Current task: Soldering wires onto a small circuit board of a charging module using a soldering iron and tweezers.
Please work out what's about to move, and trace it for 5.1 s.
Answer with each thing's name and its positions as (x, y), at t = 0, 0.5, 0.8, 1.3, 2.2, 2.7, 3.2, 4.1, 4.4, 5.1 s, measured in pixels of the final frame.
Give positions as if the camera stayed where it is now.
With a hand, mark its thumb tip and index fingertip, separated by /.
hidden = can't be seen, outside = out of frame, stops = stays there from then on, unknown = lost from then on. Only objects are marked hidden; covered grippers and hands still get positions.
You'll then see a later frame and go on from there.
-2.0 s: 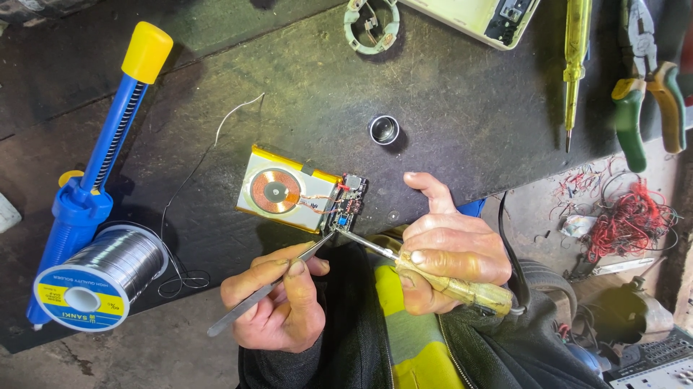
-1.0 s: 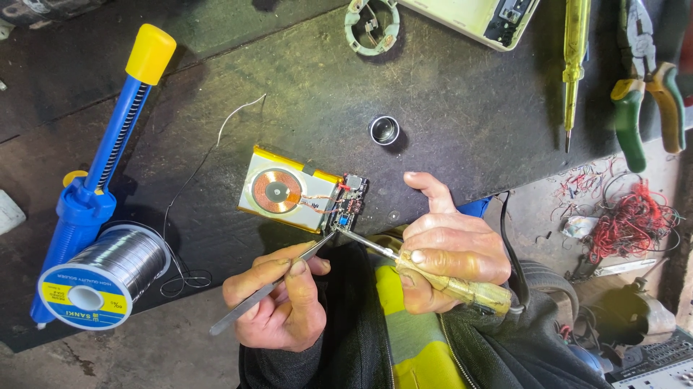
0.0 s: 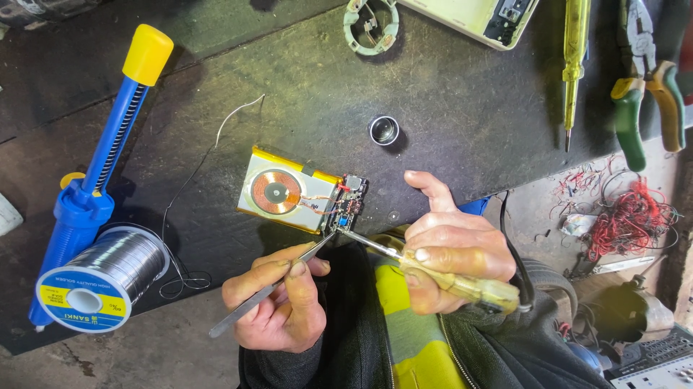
soldering iron with yellowish handle: (437, 277) (466, 271) (445, 270) (437, 268) (437, 267) (434, 268) stops
right hand: (411, 269)/(419, 258) (429, 284)/(447, 260) (403, 277)/(416, 256) (391, 273)/(400, 249) (391, 271)/(401, 246) (390, 274)/(401, 250) (389, 264)/(398, 254) (386, 269)/(398, 257) stops

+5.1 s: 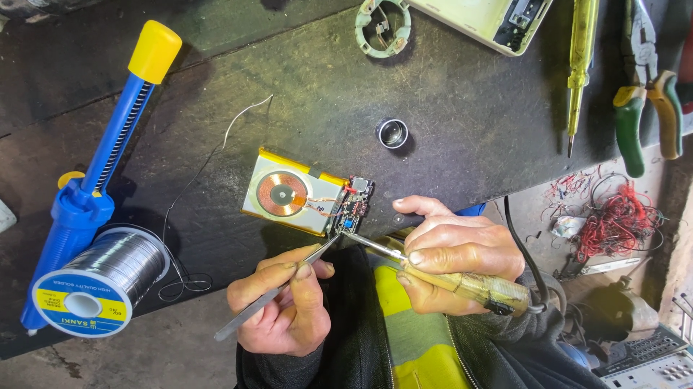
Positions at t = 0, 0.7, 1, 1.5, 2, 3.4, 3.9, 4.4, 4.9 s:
metal tweezers: (278, 289) (277, 288) (278, 288) (279, 288) (277, 289) (280, 285) (257, 300) (215, 315) (220, 289)
soldering iron with yellowish handle: (444, 277) (440, 282) (440, 281) (439, 281) (438, 281) (464, 250) (473, 252) (474, 274) (423, 266)
left hand: (304, 266)/(285, 274) (303, 266)/(287, 274) (304, 265)/(287, 275) (305, 265)/(288, 276) (304, 265)/(287, 275) (306, 267)/(286, 272) (277, 295)/(257, 289) (249, 296)/(231, 281) (261, 281)/(249, 246)
right hand: (395, 276)/(414, 263) (395, 271)/(408, 265) (396, 272)/(407, 265) (395, 271)/(410, 267) (394, 274)/(410, 267) (438, 261)/(458, 244) (447, 267)/(468, 246) (447, 305)/(454, 280) (367, 245)/(406, 262)

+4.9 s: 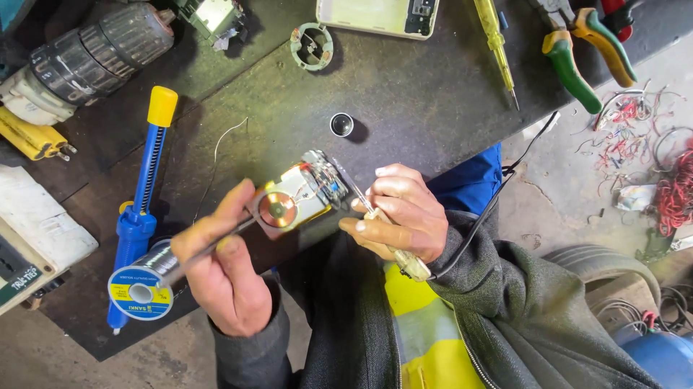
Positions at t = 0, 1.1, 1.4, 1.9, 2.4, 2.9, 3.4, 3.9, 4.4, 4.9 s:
metal tweezers: (206, 251) (226, 253) (248, 213) (240, 206) (241, 200) (239, 197) (235, 187) stops
soldering iron with yellowish handle: (386, 229) (362, 194) (354, 184) (352, 180) (351, 178) (351, 179) (350, 180) (387, 184) (392, 193) (383, 195)
left hand: (231, 241)/(229, 224) (246, 238)/(243, 226) (273, 202)/(266, 192) (268, 198)/(257, 190) (264, 193)/(261, 187) (259, 188)/(257, 187) (256, 178)/(255, 173) (261, 174)/(254, 168) stops
right hand: (342, 222)/(359, 223) (324, 191)/(334, 183) (322, 181)/(326, 172) (321, 182)/(323, 170) (322, 181)/(321, 168) (321, 182)/(321, 169) (321, 182)/(320, 169) (388, 196)/(373, 191) (367, 197)/(380, 179) (351, 193)/(364, 183)

